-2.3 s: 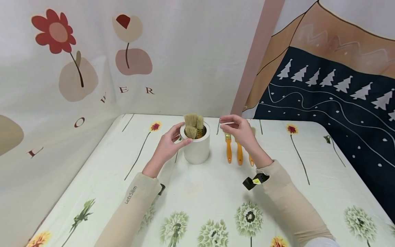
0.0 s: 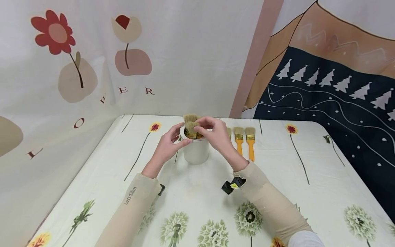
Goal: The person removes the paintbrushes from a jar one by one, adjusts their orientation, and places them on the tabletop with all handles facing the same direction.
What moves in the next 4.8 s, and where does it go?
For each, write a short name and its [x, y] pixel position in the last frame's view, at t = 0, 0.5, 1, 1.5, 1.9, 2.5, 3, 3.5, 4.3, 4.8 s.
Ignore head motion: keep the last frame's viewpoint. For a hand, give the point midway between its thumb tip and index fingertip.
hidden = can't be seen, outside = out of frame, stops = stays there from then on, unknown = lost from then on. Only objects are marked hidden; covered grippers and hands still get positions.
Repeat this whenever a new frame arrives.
narrow paintbrush with orange handle: [193, 130] [199, 126] [206, 119] [213, 112] [222, 108] [235, 107] [244, 109] [252, 112] [261, 123] [264, 134]
right hand: [189, 126] [197, 115] [209, 105] [219, 96] [228, 91] [242, 90] [251, 93] [258, 96] [264, 104] [265, 112]

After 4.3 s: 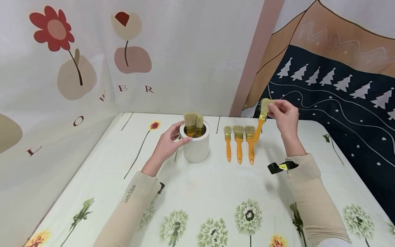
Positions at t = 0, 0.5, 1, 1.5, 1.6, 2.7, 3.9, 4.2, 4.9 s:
narrow paintbrush with orange handle: [261, 121] [265, 131] [265, 137] [265, 140] [265, 141] [262, 145] stops
right hand: [264, 102] [265, 111] [263, 118] [262, 124] [261, 125] [261, 128] [246, 119] [240, 118] [223, 117]

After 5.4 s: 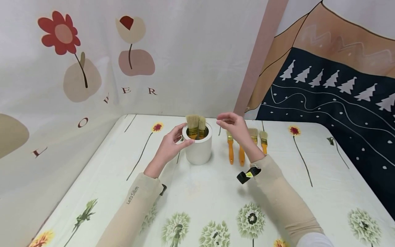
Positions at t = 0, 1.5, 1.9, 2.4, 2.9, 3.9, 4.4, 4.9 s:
wide paintbrush with orange handle: [193, 128] [193, 129] [193, 128] [196, 123] [201, 117] [225, 108] [241, 115] [256, 122]
right hand: [213, 119] [188, 122] [188, 119] [196, 107] [206, 98] [236, 86] [250, 88] [260, 97]

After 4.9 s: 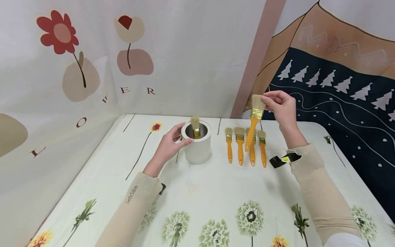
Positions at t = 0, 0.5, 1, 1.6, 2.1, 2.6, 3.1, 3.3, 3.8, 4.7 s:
wide paintbrush with orange handle: [254, 121] [268, 124] [274, 135] [275, 139] [271, 141] [275, 145] stops
right hand: [258, 96] [265, 106] [272, 116] [272, 122] [270, 127] [272, 128] [271, 126] [271, 125] [264, 124] [251, 125]

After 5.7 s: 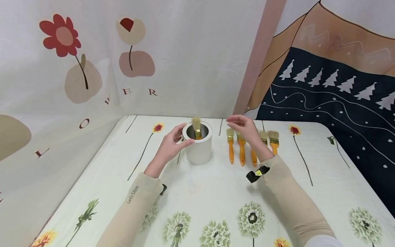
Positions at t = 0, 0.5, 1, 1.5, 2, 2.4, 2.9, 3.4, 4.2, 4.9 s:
narrow paintbrush with orange handle: [197, 129] [197, 129] [196, 129] [192, 130] [194, 130] [199, 125] [210, 114] [232, 103] [281, 120] [286, 143]
right hand: [223, 121] [205, 118] [192, 121] [190, 124] [191, 122] [198, 112] [214, 95] [240, 82] [287, 100] [287, 122]

